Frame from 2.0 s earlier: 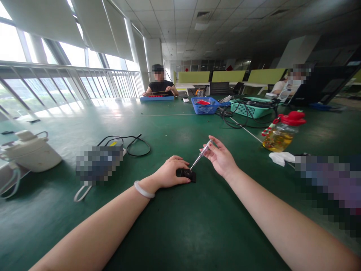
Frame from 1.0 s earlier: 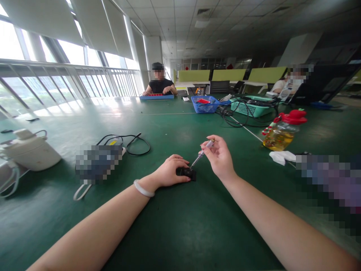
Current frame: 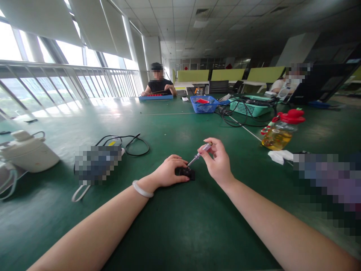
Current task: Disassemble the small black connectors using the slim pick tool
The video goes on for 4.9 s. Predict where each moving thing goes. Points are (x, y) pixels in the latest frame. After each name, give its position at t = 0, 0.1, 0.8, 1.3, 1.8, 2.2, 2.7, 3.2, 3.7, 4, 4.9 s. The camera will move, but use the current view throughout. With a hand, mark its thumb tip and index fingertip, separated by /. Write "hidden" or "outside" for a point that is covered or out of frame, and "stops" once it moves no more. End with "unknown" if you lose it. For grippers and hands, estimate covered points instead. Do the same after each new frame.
right hand: (203, 156)/(208, 148) (202, 157)/(205, 149) (210, 155)/(210, 144) (210, 150)/(208, 137) (211, 147)/(212, 136) (211, 149)/(212, 139) (209, 148)/(212, 141) (206, 152)/(208, 144) (206, 156)/(203, 145) (207, 156)/(203, 145) unknown

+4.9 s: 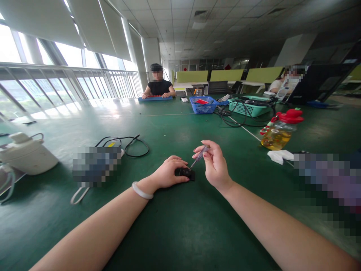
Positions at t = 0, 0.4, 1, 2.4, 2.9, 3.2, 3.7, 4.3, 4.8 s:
slim silver pick tool: (197, 157) (197, 157) (199, 152) (222, 145) (220, 147) (214, 148) (202, 151) (191, 161) (183, 170)
black connector housing: (185, 174) (185, 173) (184, 173) (183, 168) (183, 168) (183, 168) (182, 167) (180, 166) (177, 166)
left hand: (192, 187)/(193, 175) (192, 187)/(193, 176) (193, 187)/(194, 175) (169, 151)/(174, 144) (134, 148)/(134, 150) (156, 147)/(151, 139) (189, 178)/(194, 168) (189, 177)/(192, 167) (188, 176)/(192, 169)

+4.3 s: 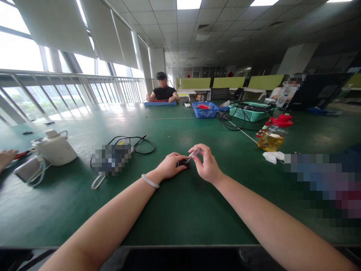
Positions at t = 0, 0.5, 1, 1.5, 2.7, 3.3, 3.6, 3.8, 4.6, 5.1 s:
slim silver pick tool: (192, 156) (186, 162) (172, 188) (173, 186) hidden hidden (180, 193) (189, 181) (191, 175) (194, 177)
right hand: (198, 162)/(198, 152) (193, 172)/(184, 171) (176, 200)/(172, 202) (178, 199)/(173, 202) (180, 198)/(175, 206) (183, 196)/(179, 202) (183, 196)/(182, 202) (186, 182)/(181, 188) (186, 177)/(189, 180) (184, 183)/(194, 184)

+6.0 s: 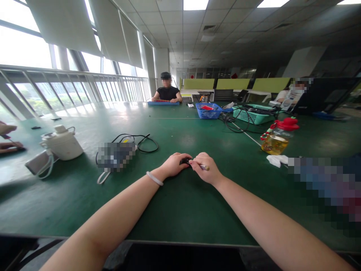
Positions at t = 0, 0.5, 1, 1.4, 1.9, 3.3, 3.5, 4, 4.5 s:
slim silver pick tool: (200, 166) (202, 163) (203, 161) (205, 154) (205, 153) (203, 155) (205, 153) (210, 152) (204, 153)
left hand: (193, 170)/(197, 164) (193, 170)/(196, 164) (192, 171)/(195, 162) (192, 171)/(195, 163) (193, 171)/(196, 163) (194, 172)/(195, 164) (193, 172)/(195, 162) (194, 172)/(195, 157) (193, 173)/(197, 160)
right hand: (195, 167)/(200, 177) (197, 163)/(202, 175) (200, 160)/(204, 173) (206, 152)/(207, 161) (207, 153)/(209, 157) (205, 155)/(207, 159) (208, 154)/(209, 157) (213, 151)/(214, 155) (206, 155)/(205, 159)

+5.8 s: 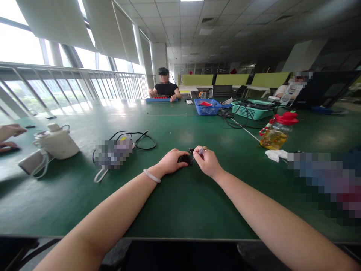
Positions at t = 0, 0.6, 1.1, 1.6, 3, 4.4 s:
slim silver pick tool: (199, 153) (197, 153) (198, 153) (205, 146) (203, 153) (218, 145)
right hand: (199, 158)/(199, 164) (197, 157)/(197, 162) (199, 155)/(199, 161) (207, 149)/(206, 152) (216, 144)/(213, 153) (232, 139)/(228, 148)

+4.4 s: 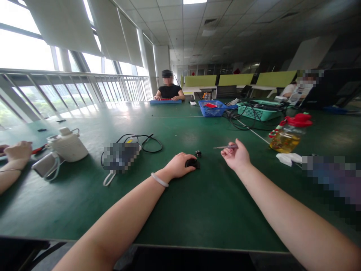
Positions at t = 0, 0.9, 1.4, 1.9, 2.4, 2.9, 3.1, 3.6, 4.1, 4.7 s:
slim silver pick tool: (226, 148) (213, 151) (216, 152) stops
small black connector insert: (198, 154) (197, 156) (198, 159) (196, 160) (195, 161) (193, 162) (192, 162) hidden hidden hidden
left hand: (199, 174)/(201, 164) (193, 161)/(198, 155) (191, 162)/(195, 160) (196, 167)/(204, 163) (194, 167)/(203, 163) (195, 167)/(200, 165) (194, 164)/(199, 162) (204, 173)/(206, 168) stops
right hand: (241, 141)/(236, 151) (222, 147)/(219, 154) (224, 146)/(221, 155) stops

